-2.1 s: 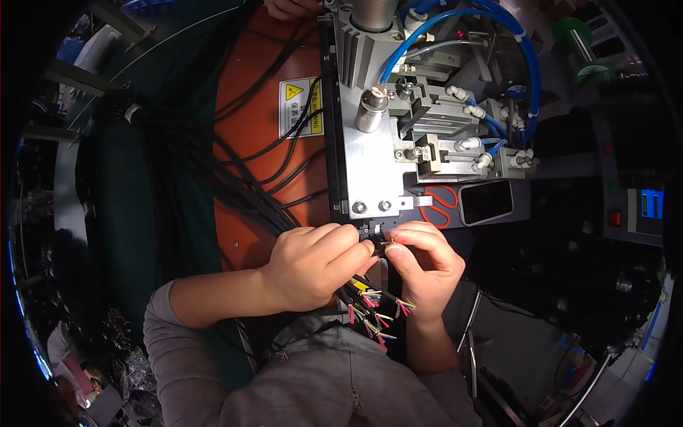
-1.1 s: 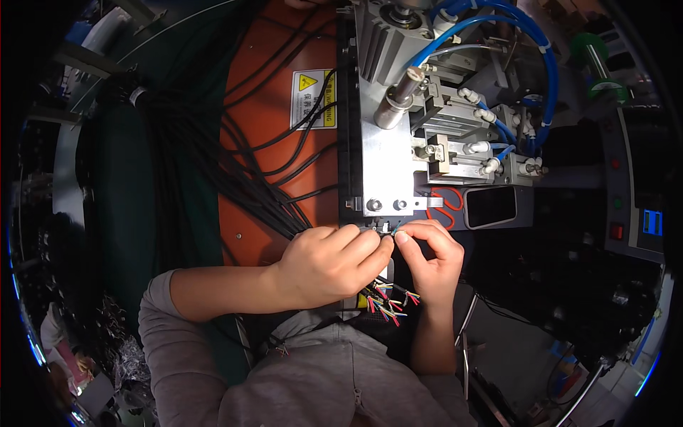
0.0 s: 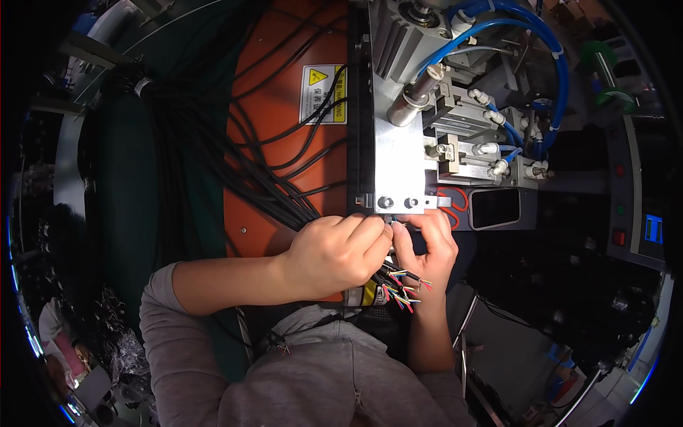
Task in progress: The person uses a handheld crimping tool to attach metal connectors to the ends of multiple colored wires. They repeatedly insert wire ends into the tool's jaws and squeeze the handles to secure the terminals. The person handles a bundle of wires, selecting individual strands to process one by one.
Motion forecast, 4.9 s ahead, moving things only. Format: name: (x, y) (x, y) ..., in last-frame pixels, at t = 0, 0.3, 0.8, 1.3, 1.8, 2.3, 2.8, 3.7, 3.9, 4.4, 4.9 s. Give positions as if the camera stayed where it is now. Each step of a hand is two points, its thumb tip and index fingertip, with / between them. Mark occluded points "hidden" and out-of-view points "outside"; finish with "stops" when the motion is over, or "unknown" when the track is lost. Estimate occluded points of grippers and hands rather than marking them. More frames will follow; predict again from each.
left hand: (368, 246)/(374, 234) (371, 245)/(377, 233) (369, 245)/(377, 231) (363, 246)/(377, 228) (348, 241)/(353, 223) (377, 261)/(390, 238) (382, 254)/(373, 248) (365, 257)/(391, 237) (365, 253)/(388, 231) (370, 243)/(384, 227) (352, 245)/(358, 233)
right hand: (399, 226)/(404, 219) (401, 224)/(409, 223) (397, 226)/(401, 221) (401, 226)/(407, 226) (395, 273)/(400, 259) (383, 251)/(401, 250) (391, 243)/(409, 237) (407, 239)/(411, 233) (401, 229)/(405, 229) (398, 226)/(399, 231) (395, 229)/(401, 227)

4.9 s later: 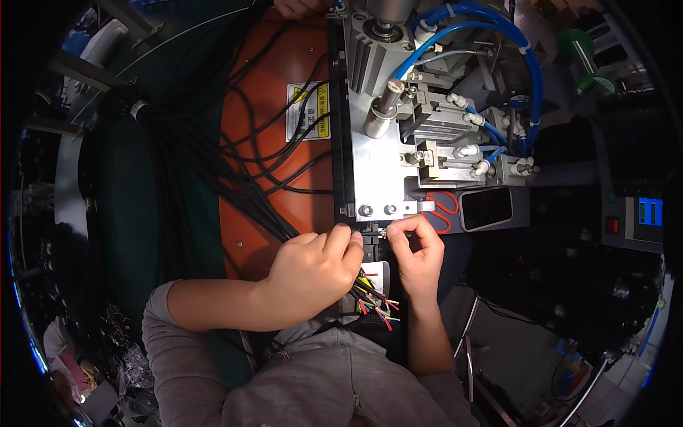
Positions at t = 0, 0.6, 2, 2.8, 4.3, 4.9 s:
left hand: (343, 252)/(348, 241) (365, 265)/(382, 241) (358, 260)/(378, 241) (359, 250)/(365, 239) (362, 262)/(364, 252) (357, 257)/(371, 239)
right hand: (385, 235)/(390, 233) (385, 259)/(399, 255) (395, 241)/(400, 238) (388, 232)/(388, 236) (379, 249)/(395, 242) (394, 240)/(403, 239)

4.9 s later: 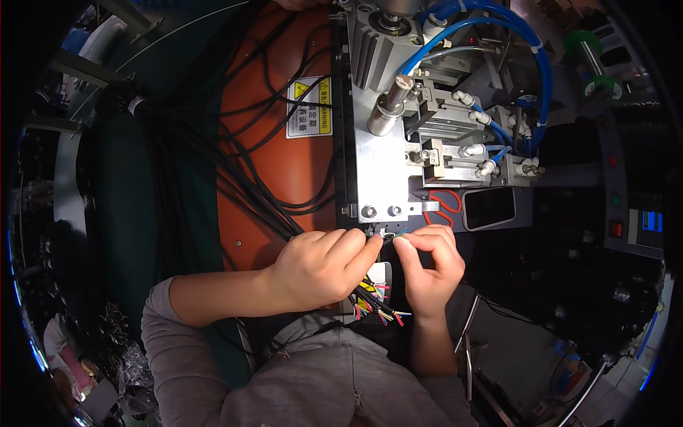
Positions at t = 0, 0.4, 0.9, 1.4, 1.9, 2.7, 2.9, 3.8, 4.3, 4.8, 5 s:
bundle of black cables with colored wire ends: (254, 201) (256, 204) (255, 207) (255, 197) (254, 197) (254, 192) (247, 185) (246, 184) (257, 198) stops
right hand: (396, 240)/(406, 239) (398, 245)/(404, 247) (391, 232)/(397, 238) (391, 227)/(396, 230) (373, 264)/(379, 254) (394, 241)/(387, 236) (380, 250)/(390, 240) (384, 252)/(388, 245) (396, 236)/(401, 235) stops

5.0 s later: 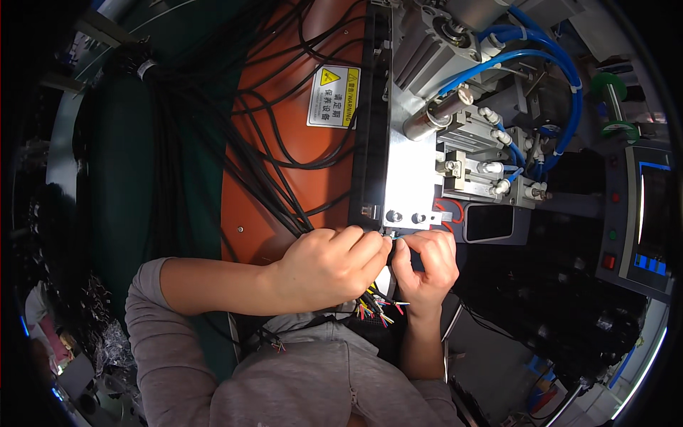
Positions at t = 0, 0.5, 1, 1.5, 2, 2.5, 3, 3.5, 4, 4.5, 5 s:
left hand: (365, 256)/(374, 239) (369, 253)/(385, 237) (356, 255)/(372, 235) (370, 270)/(383, 252) (380, 269)/(382, 253) (369, 259)/(378, 250) (366, 263)/(395, 248) (361, 259)/(384, 237) (368, 249)/(375, 237) (353, 249)/(361, 235) (375, 253)/(378, 239)
right hand: (400, 239)/(404, 240) (400, 235)/(403, 233) (398, 232)/(401, 236) (402, 282)/(422, 270) (383, 263)/(398, 258) (396, 255)/(412, 253) (402, 252)/(412, 248) (401, 235)/(404, 240) (392, 234)/(400, 226) (369, 279)/(379, 264) (386, 257)/(416, 251)

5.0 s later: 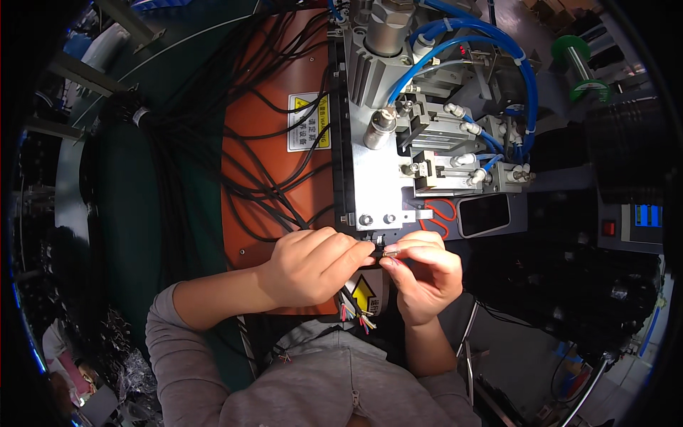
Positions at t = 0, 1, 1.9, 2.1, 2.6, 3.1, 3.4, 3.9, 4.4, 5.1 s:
bundle of black cables with colored wire ends: (258, 201) (259, 204) (257, 201) (255, 190) (235, 182) (250, 188) (252, 193) stops
left hand: (364, 259)/(364, 244) (354, 267)/(378, 249) (354, 260)/(360, 247) (346, 257)/(347, 248) (372, 271)/(378, 249) (369, 266)/(363, 257) (358, 262)/(363, 257) (361, 268)/(375, 253) (357, 268)/(379, 247) (359, 254)/(372, 239)
right hand: (374, 260)/(399, 251) (393, 245)/(397, 242) (387, 234)/(390, 239) (392, 240)/(401, 237) (384, 260)/(402, 251) (382, 252)/(396, 249) (385, 252)/(398, 251) (392, 255)/(401, 255) (393, 240)/(396, 242) (394, 232)/(392, 234)

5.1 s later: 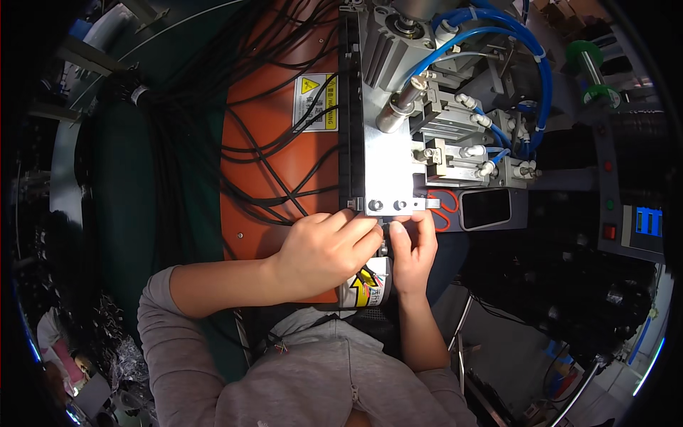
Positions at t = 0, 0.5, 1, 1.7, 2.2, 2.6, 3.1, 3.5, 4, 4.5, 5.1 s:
bundle of black cables with colored wire ends: (252, 179) (253, 179) (253, 178) (253, 178) (251, 177) (252, 180) (249, 180) (252, 178) (247, 162) (264, 153) (249, 160)
left hand: (361, 241)/(376, 226) (374, 255)/(391, 234) (369, 259)/(369, 247) (367, 252)/(372, 239) (363, 249)/(381, 230) (361, 253)/(380, 233) (365, 247)/(378, 232) (359, 245)/(374, 229) (333, 239)/(343, 225) (359, 242)/(369, 220) (370, 261)/(373, 245)
right hand: (397, 220)/(395, 222) (379, 260)/(391, 252) (385, 254)/(383, 247) (385, 247)/(391, 235) (393, 241)/(400, 237) (396, 228)/(399, 230) (390, 229)/(394, 230) (394, 225)/(398, 222) (469, 210)/(494, 200) (363, 264)/(386, 253) (392, 255)/(406, 235)

